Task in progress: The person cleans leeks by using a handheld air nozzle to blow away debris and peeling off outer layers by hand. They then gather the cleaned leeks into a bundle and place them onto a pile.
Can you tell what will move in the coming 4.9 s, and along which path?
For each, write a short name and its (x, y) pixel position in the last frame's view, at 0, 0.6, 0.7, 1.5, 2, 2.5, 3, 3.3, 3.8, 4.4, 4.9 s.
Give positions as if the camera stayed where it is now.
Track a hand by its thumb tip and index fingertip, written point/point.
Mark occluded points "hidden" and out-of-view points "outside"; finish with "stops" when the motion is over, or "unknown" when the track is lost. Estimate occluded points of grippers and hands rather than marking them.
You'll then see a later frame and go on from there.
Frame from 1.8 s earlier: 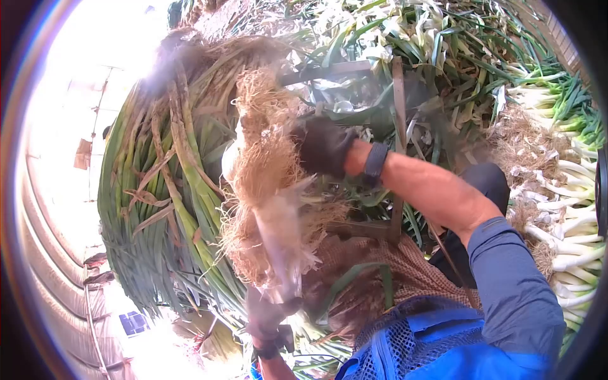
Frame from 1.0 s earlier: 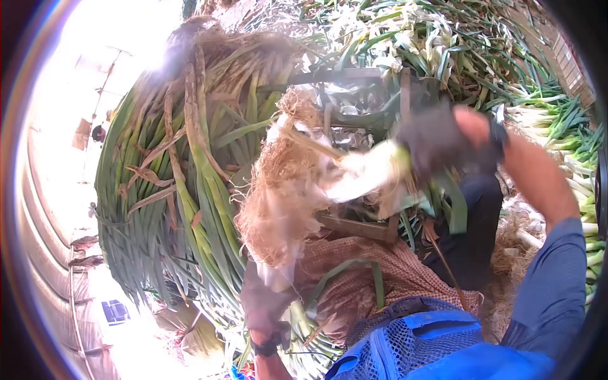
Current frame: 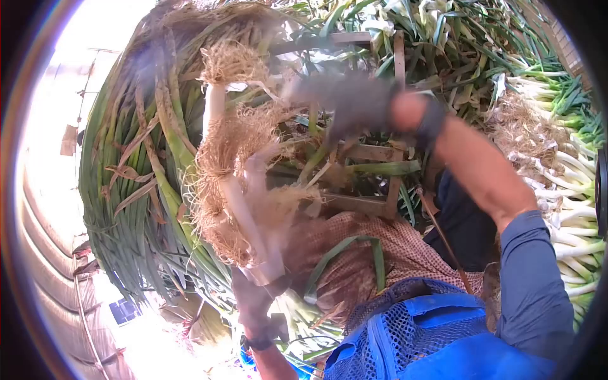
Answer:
bunch of leeks: (264, 258) (258, 266) (254, 267) (245, 273) (249, 275) (247, 280) (272, 262) (316, 247) (331, 231) (352, 251) (342, 252)
left hand: (289, 275)/(251, 249) (276, 284)/(243, 257) (276, 282)/(242, 255) (272, 278)/(241, 253) (275, 278)/(244, 252) (277, 299)/(246, 274) (300, 273)/(257, 252) (331, 249)/(283, 242) (357, 237)/(315, 219) (370, 256)/(362, 246) (377, 256)/(369, 235)
right hand: (323, 134)/(288, 86) (347, 22)/(360, 20) (317, 49)/(318, 41) (297, 154)/(291, 147) (376, 64)/(368, 46) (306, 150)/(292, 122) (373, 54)/(382, 49) (402, 38)/(402, 40) (412, 51)/(413, 53) (359, 212)/(370, 199) (343, 223)/(350, 214)

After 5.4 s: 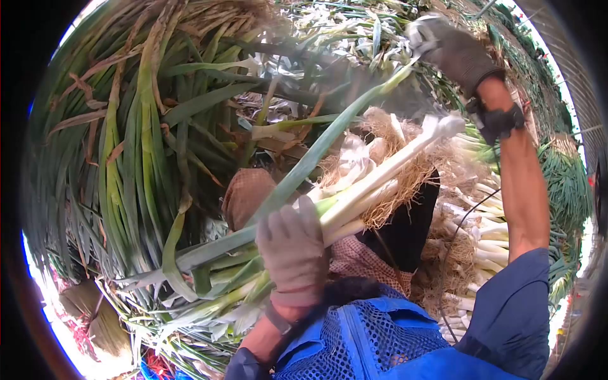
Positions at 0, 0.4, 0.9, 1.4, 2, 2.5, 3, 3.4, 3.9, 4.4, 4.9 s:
bunch of leeks: (318, 217) (327, 214) (328, 212) (319, 209) (304, 222) (294, 211) (291, 219) (302, 219) (290, 250) (258, 257) (244, 262)
left hand: (321, 230)/(300, 199) (327, 231)/(315, 202) (327, 233)/(314, 207) (312, 225)/(301, 204) (353, 244)/(357, 226) (340, 228)/(346, 209) (282, 251)/(246, 209) (300, 195)/(289, 196) (312, 185)/(304, 191) (234, 178)/(241, 168) (210, 274)/(209, 278)
right hand: (418, 45)/(421, 37) (355, 146)/(353, 144) (396, 135)/(419, 126) (445, 40)/(449, 41) (371, 222)/(354, 159) (364, 186)/(321, 131) (356, 200)/(328, 158) (358, 206)/(336, 167) (336, 246)/(320, 219) (288, 225)/(263, 206) (298, 233)/(264, 211)

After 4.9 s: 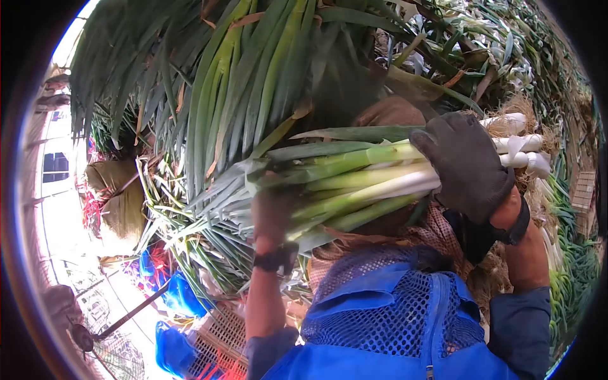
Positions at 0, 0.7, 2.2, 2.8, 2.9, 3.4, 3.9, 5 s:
bunch of leeks: (366, 179) (356, 182) (354, 188) (357, 188) (362, 187) (373, 184) (375, 181) (389, 187)
left hand: (296, 182)/(289, 186) (241, 189)/(232, 178) (262, 220)/(258, 207) (238, 218)/(240, 215) (222, 218)/(221, 214) (117, 247)/(115, 238) (316, 216)/(305, 208) (281, 137)/(276, 121)
right hand: (438, 173)/(419, 135) (439, 176)/(425, 139) (440, 178)/(428, 137) (438, 181)/(424, 139) (437, 180)/(425, 139) (441, 180)/(436, 141) (443, 182)/(436, 141) (447, 194)/(443, 151)

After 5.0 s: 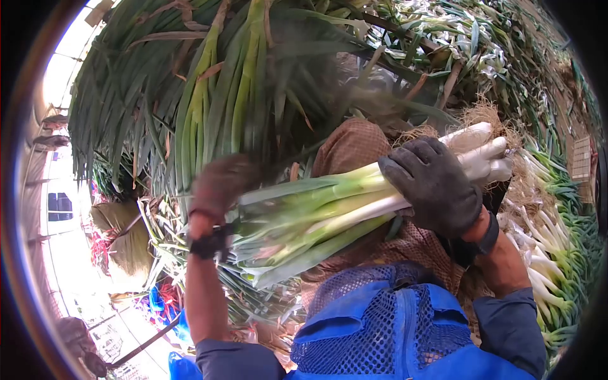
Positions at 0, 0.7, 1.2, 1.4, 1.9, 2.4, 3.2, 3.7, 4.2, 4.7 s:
bunch of leeks: (342, 204) (337, 205) (340, 206) (342, 206) (345, 205) (343, 207) (365, 201) (448, 55) hidden (536, 359)
left hand: (250, 173)/(246, 159) (150, 224)/(134, 215) (293, 247)/(288, 245) (306, 243)/(302, 244) (287, 254)/(285, 264) (157, 265)/(158, 261) (437, 182)/(431, 173) (529, 188)/(514, 179) unknown
right hand: (406, 201)/(388, 161) (405, 198)/(388, 160) (403, 200)/(387, 161) (402, 198)/(386, 159) (407, 195)/(390, 155) (406, 193)/(389, 157) (367, 170)/(363, 160) (441, 120)/(442, 98) unknown

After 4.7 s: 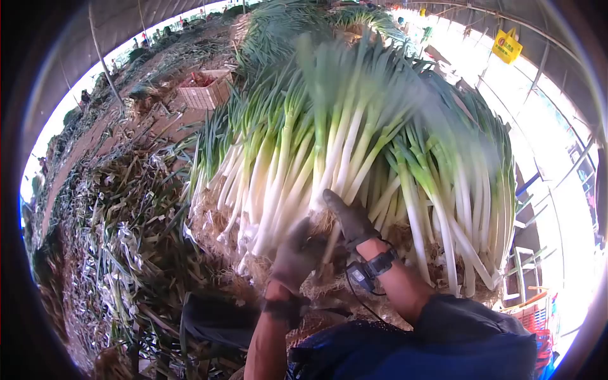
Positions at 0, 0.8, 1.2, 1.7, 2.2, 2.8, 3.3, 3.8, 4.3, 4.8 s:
bunch of leeks: (350, 133) (338, 155) (333, 164) stops
metal air nozzle gun: hidden hidden hidden hidden hidden hidden (206, 323) (173, 376) (175, 352) (167, 340)
left hand: (321, 241)/(308, 219) (328, 291)/(324, 285) (318, 287)/(317, 285) (221, 315)/(217, 304) (243, 370)/(242, 366) (200, 374)/(209, 362) (201, 365)/(210, 356) (175, 366)/(182, 357) (200, 379)/(195, 375) (192, 351)/(187, 359)
right hand: (326, 193)/(336, 205) (321, 195)/(349, 169) (314, 207)/(331, 195) (244, 339)/(245, 326) (227, 359)/(225, 355) (227, 373)/(231, 372) (206, 325)/(205, 322) (226, 376)/(214, 364) (188, 363)/(179, 356) (173, 350)/(170, 341)

